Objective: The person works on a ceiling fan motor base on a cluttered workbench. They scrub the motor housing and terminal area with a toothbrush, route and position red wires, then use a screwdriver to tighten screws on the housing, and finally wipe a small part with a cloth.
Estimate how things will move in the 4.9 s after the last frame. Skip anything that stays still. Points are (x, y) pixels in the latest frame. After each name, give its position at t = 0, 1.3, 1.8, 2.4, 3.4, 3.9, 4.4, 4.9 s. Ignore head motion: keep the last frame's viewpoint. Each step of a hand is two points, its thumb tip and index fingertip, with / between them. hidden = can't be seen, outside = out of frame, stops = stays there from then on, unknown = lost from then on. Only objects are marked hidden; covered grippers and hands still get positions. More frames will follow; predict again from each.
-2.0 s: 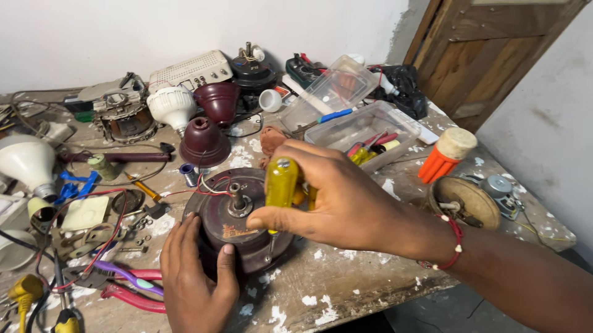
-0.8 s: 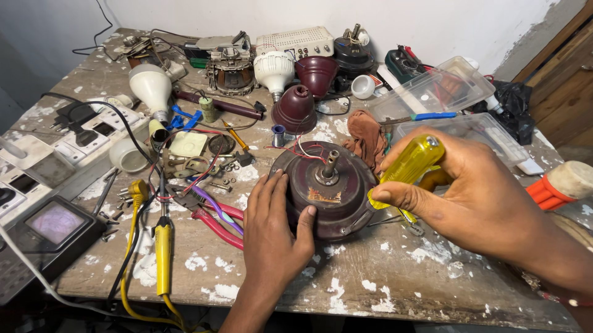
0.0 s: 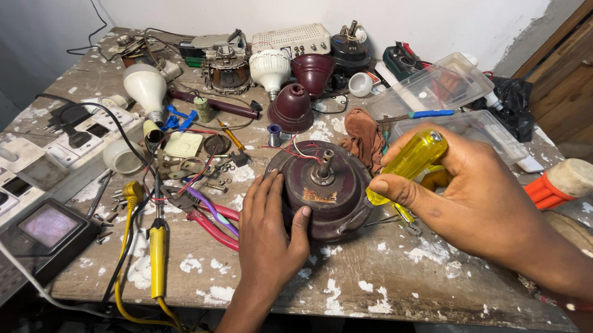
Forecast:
yellow-handled screwdriver: (393, 176) (379, 197) (379, 200) (376, 193) (390, 196) (391, 196) (387, 200) (384, 196)
small metal screw: (339, 231) (339, 231) (341, 234) (342, 237) stops
right hand: (381, 188)/(387, 173) (364, 223)/(373, 195) (368, 230)/(371, 204) (366, 218)/(359, 178) (380, 182)/(385, 153) (390, 186)/(394, 162) (396, 207)/(389, 187) (368, 203)/(370, 170)

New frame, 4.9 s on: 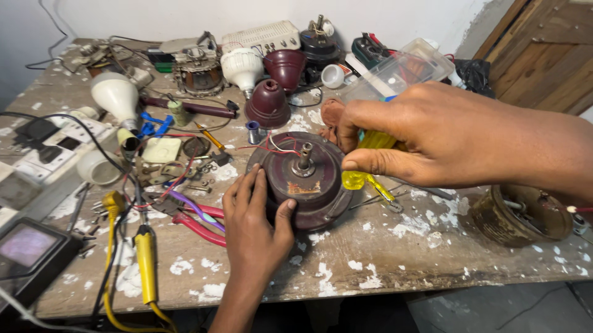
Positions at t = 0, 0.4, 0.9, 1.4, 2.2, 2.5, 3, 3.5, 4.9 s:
yellow-handled screwdriver: (359, 166) (362, 169) (360, 174) (370, 161) (385, 163) (393, 152) (396, 142) (391, 155) (382, 149)
small metal screw: (329, 218) (336, 216) (342, 211) (363, 208) (392, 210) (381, 212) (371, 207) (381, 209) (376, 202)
left hand: (289, 202)/(260, 171) (290, 202)/(260, 172) (288, 204)/(261, 172) (286, 204)/(263, 170) (291, 203)/(270, 169) (294, 200)/(272, 166) (296, 195)/(272, 163) stops
right hand: (345, 174)/(344, 145) (367, 179)/(350, 152) (347, 171)/(336, 138) (349, 173)/(348, 126) (366, 166)/(364, 114) (397, 140)/(390, 98) (403, 143)/(406, 89) (389, 160)/(381, 105) (383, 131)/(366, 101)

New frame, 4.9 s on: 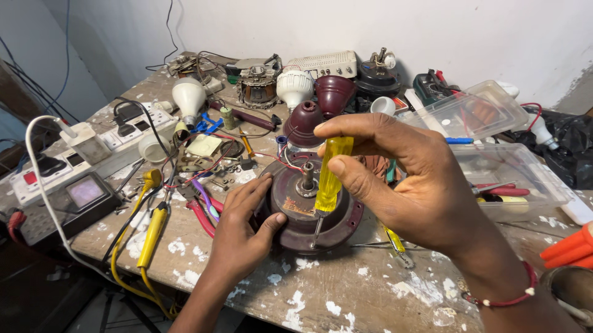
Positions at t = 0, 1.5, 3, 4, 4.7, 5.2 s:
yellow-handled screwdriver: (330, 187) (331, 187) (320, 195) (315, 189) (321, 190) (321, 186)
right hand: (334, 167)/(321, 131) (325, 183)/(317, 131) (314, 206)/(307, 159) (315, 201)/(296, 152) (312, 187)/(299, 147) (309, 192)/(299, 133)

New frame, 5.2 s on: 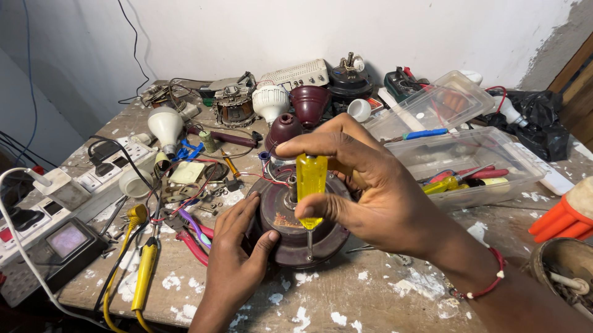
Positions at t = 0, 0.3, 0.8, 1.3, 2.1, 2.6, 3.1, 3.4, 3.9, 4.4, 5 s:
yellow-handled screwdriver: (311, 199) (313, 198) (320, 203) (318, 209) (321, 201) (317, 201) (319, 203) (321, 205) (325, 201) stops
small metal screw: (309, 257) (312, 258) (315, 262) (318, 264) (312, 263) (312, 263) (313, 264) (316, 264) (320, 265) (328, 264) (320, 265)
right hand: (301, 206)/(282, 150) (310, 192)/(287, 143) (308, 189)/(295, 152) (316, 209)/(293, 175) (320, 193)/(303, 160) (323, 181)/(301, 155) (320, 192)/(295, 163) (307, 198)/(290, 158) (316, 194)/(293, 153) (325, 189)/(297, 154) (323, 180)/(306, 137)

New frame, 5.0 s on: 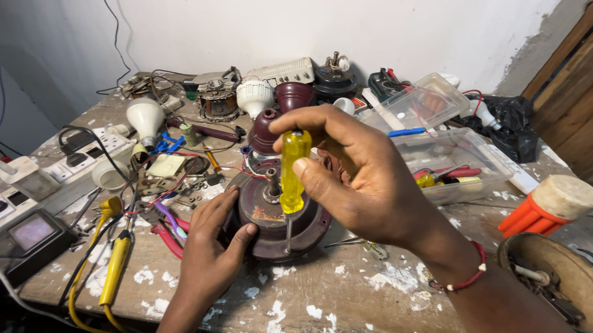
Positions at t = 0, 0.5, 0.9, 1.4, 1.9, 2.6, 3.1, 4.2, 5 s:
yellow-handled screwdriver: (292, 188) (285, 194) (289, 190) (291, 191) (297, 186) (295, 182) (297, 179) (382, 198) (379, 236)
right hand: (292, 168)/(278, 127) (297, 183)/(272, 147) (287, 177)/(267, 146) (281, 184)/(268, 148) (286, 171)/(278, 130) (302, 156)/(290, 114) (301, 155)/(289, 116) (389, 215)/(409, 199) (296, 254)/(305, 246)

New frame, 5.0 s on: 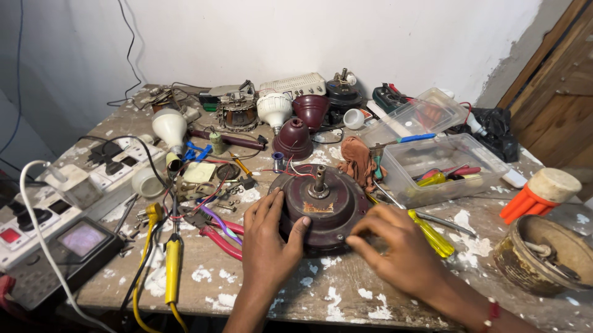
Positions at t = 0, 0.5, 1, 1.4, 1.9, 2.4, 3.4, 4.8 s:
small metal screw: (340, 237) (338, 239) (338, 240) (336, 238) (338, 238) (375, 220) hidden hidden
purple toothbrush: (220, 222) (220, 222) (220, 222) (220, 222) (220, 222) (220, 222) (220, 222) (232, 237)
right hand: (352, 242)/(359, 235) (342, 244)/(343, 236) (344, 242)/(341, 235) (343, 244)/(341, 236) (340, 244)/(343, 234) (378, 230)/(380, 220) (443, 242)/(443, 232) (228, 233)/(225, 221)

